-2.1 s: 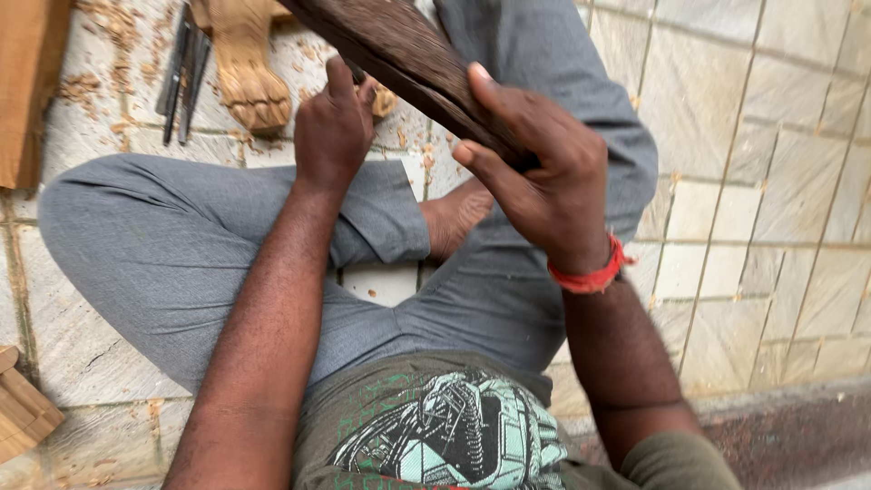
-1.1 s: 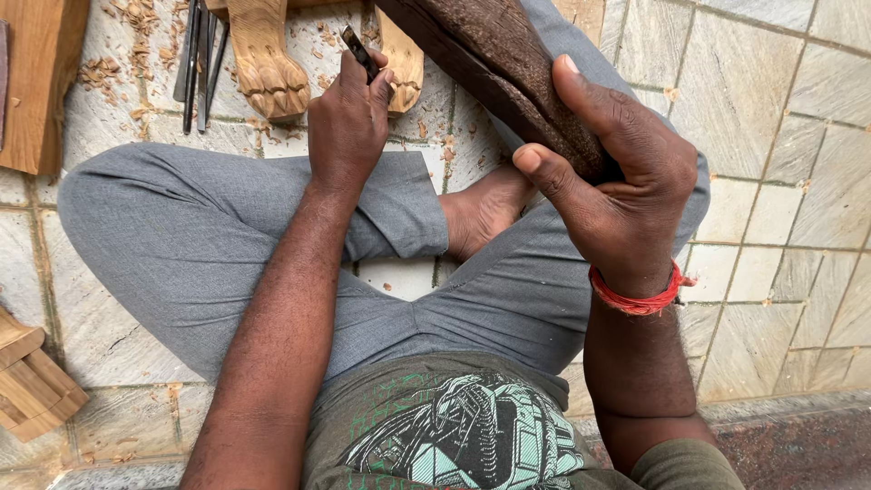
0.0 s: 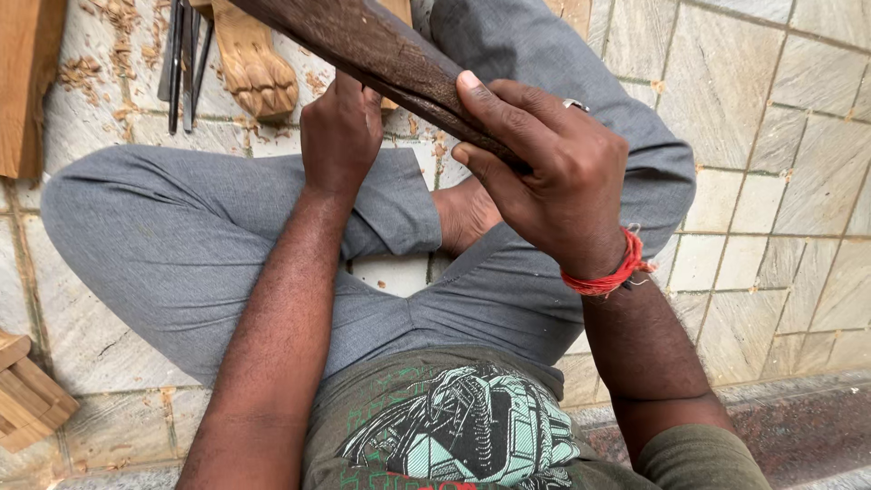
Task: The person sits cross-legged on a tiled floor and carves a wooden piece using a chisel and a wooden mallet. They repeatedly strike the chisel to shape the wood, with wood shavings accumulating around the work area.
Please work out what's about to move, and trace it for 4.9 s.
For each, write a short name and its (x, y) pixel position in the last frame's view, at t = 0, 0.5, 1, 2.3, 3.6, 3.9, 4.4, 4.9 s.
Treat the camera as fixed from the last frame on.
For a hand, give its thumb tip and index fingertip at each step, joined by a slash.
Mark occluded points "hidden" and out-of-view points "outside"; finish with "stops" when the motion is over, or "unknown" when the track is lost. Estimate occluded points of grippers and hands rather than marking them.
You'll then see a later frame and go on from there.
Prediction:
dark wooden mallet: (374, 52) (394, 60) (472, 49) (388, 47) (440, 53) (388, 56) (565, 45) (547, 39)
dark metal chisel: (349, 73) (348, 82) (347, 59) hidden (350, 67) (351, 64) (317, 46) (377, 29)
left hand: (376, 86)/(358, 64) (366, 86)/(360, 86) (372, 66)/(365, 53) (375, 80)/(364, 64) (373, 75)/(364, 68) (366, 79)/(353, 81) (347, 61)/(339, 41) (383, 49)/(386, 23)
right hand: (457, 149)/(463, 90) (473, 157)/(485, 99) (509, 149)/(544, 87) (465, 150)/(479, 85) (492, 157)/(523, 95) (468, 154)/(486, 94) (577, 119)/(594, 80) (559, 101)/(577, 72)

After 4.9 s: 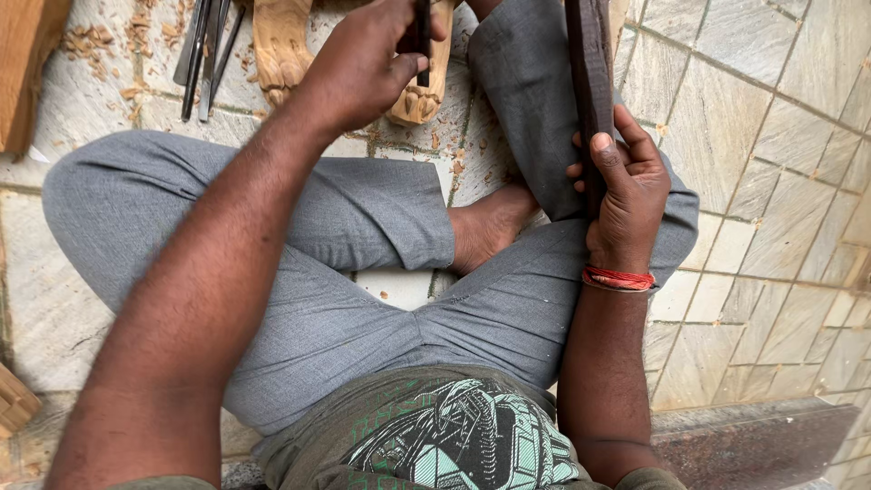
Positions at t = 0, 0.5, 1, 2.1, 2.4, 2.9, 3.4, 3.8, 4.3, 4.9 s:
dark wooden mallet: (592, 75) (588, 73) (585, 72) (692, 89) (649, 79) (604, 92) (599, 96) (594, 95) (544, 88) (519, 85)
dark metal chisel: (423, 38) (444, 43) (434, 139) outside (465, 36) (473, 47) (459, 60) (461, 64) (463, 72) (465, 71)
left hand: (427, 59)/(434, 34) (444, 73)/(445, 50) (432, 128)/(436, 135) (429, 23)/(440, 11) (449, 60)/(451, 57) (450, 66)/(449, 60) (437, 73)/(442, 60) (441, 74)/(444, 65) (436, 79)/(444, 72) (427, 68)/(455, 71)
right hand: (598, 138)/(614, 110) (591, 132)/(608, 105) (585, 155)/(610, 122) (683, 179)/(686, 143) (648, 161)/(654, 130) (608, 179)/(617, 139) (599, 186)/(620, 143) (580, 192)/(622, 151) (526, 199)/(568, 164) (514, 202)/(551, 163)

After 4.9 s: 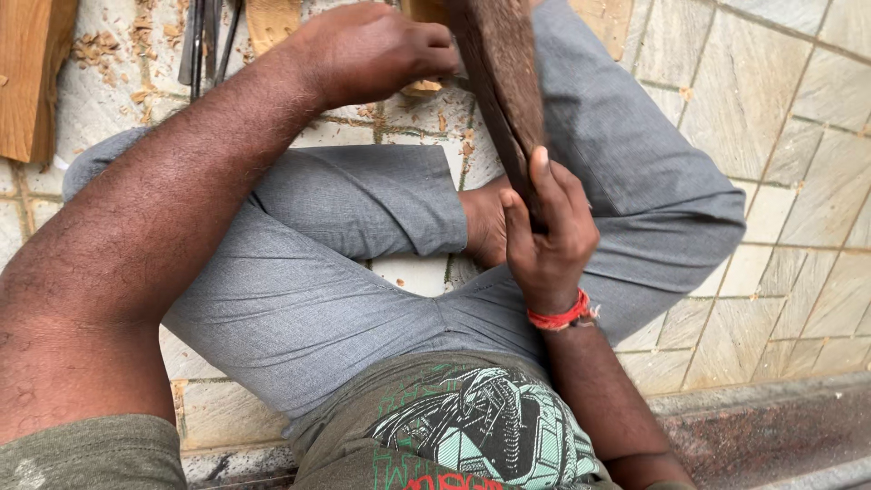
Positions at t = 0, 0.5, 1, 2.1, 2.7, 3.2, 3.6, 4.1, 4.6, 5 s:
dark wooden mallet: (504, 75) (557, 79) (526, 81) (530, 73) (589, 72) (584, 79) (582, 76) (558, 82) (576, 64) (605, 43)
dark metal chisel: (454, 59) (456, 58) (457, 73) (458, 83) (430, 4) (364, 15) (365, 41) (398, 28) (434, 50) (464, 67)
left hand: (414, 60)/(443, 60) (415, 60)/(428, 58) (410, 59)/(435, 55) (416, 57)/(439, 55) (405, 28)/(400, 22) (382, 41)/(373, 13) (393, 52)/(385, 42) (424, 60)/(406, 41) (498, 24)/(518, 9) (526, 49)/(508, 67)
right hand: (506, 194)/(540, 154) (534, 209)/(589, 165) (499, 202)/(559, 153) (499, 195)/(556, 151) (537, 192)/(591, 147) (542, 195)/(593, 145) (540, 194)/(591, 145) (532, 197)/(578, 143) (543, 184)/(587, 133) (566, 171)/(617, 116)

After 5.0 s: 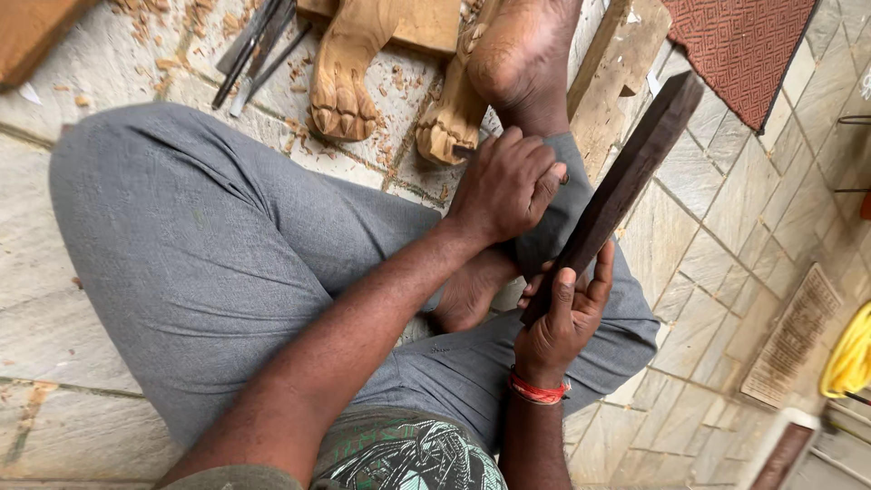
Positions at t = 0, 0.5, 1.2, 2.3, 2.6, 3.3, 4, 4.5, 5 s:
dark wooden mallet: (619, 188) (616, 170) (623, 170) (609, 168) (610, 165) (615, 163) (602, 172) (601, 169) (590, 168)
right hand: (567, 272)/(608, 242) (554, 275)/(601, 243) (551, 281)/(602, 250) (536, 281)/(590, 249) (536, 278)/(591, 249) (535, 281)/(592, 253) (532, 272)/(584, 251) (531, 272)/(580, 244) (524, 273)/(573, 244)

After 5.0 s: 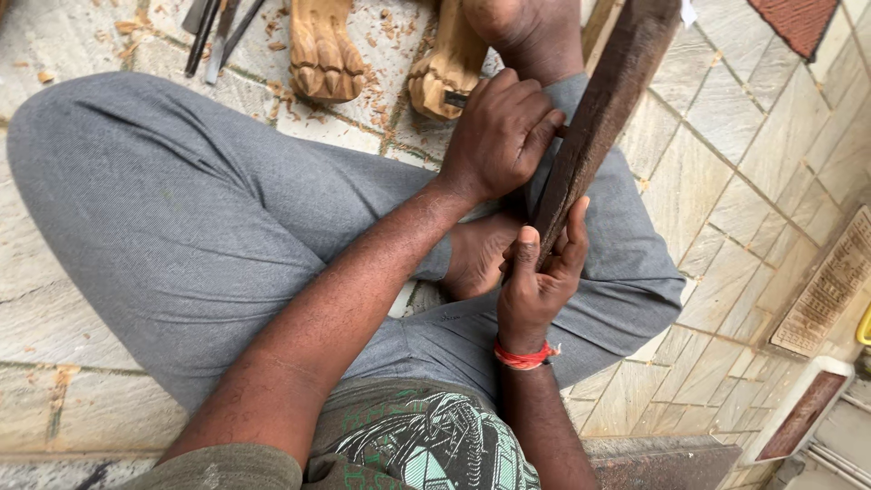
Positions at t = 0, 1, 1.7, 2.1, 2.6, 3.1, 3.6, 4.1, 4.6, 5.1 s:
dark wooden mallet: (603, 116) (638, 126) (614, 126) (630, 134) (606, 139) (656, 169) (644, 187) (634, 181) (597, 153) (552, 104)
dark metal chisel: (506, 114) (507, 116) (504, 116) (502, 119) (502, 121) (406, 46) (404, 84) (412, 91) (433, 92) (421, 84)
left hand: (562, 115)/(542, 127) (562, 119)/(535, 131) (551, 110)/(525, 129) (557, 120)/(530, 138) (550, 127)/(523, 144) (424, 54)/(427, 56) (431, 98)/(426, 90) (436, 96)/(438, 86) (445, 103)/(451, 95) (442, 128)/(435, 128)
right hand: (529, 236)/(583, 203) (550, 236)/(613, 205) (527, 244)/(583, 217) (536, 249)/(599, 219) (527, 249)/(581, 221) (585, 251)/(630, 227) (595, 249)/(627, 227) (587, 242)/(619, 221) (565, 262)/(632, 225) (566, 228)/(629, 180)

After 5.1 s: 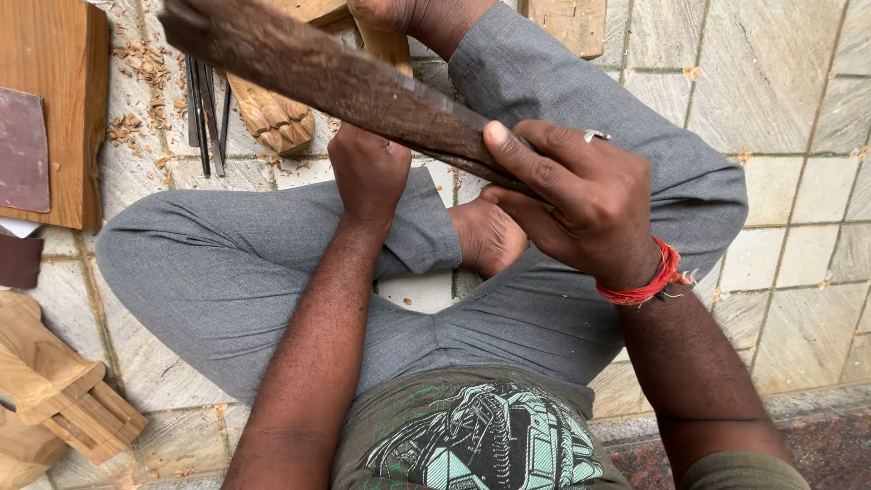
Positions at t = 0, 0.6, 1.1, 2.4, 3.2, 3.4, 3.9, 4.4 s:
dark wooden mallet: (361, 93) (461, 64) (529, 79) (406, 70) (620, 65) (616, 62) (604, 64) (600, 66)
dark metal chisel: (351, 104) (340, 102) (370, 80) hidden (343, 84) (363, 89) (347, 83) (359, 82)
left hand: (399, 127)/(391, 131) (374, 96)/(369, 88) (396, 90)/(385, 75) (396, 103)/(390, 93) (376, 88)/(371, 79) (391, 92)/(384, 79) (378, 84)/(374, 77) (389, 88)/(385, 79)
right hand: (476, 190)/(482, 121) (533, 174)/(560, 106) (556, 174)/(592, 102) (490, 165)/(493, 104) (621, 121)/(643, 80) (617, 113)/(638, 72) (605, 118)/(631, 76) (599, 120)/(629, 78)

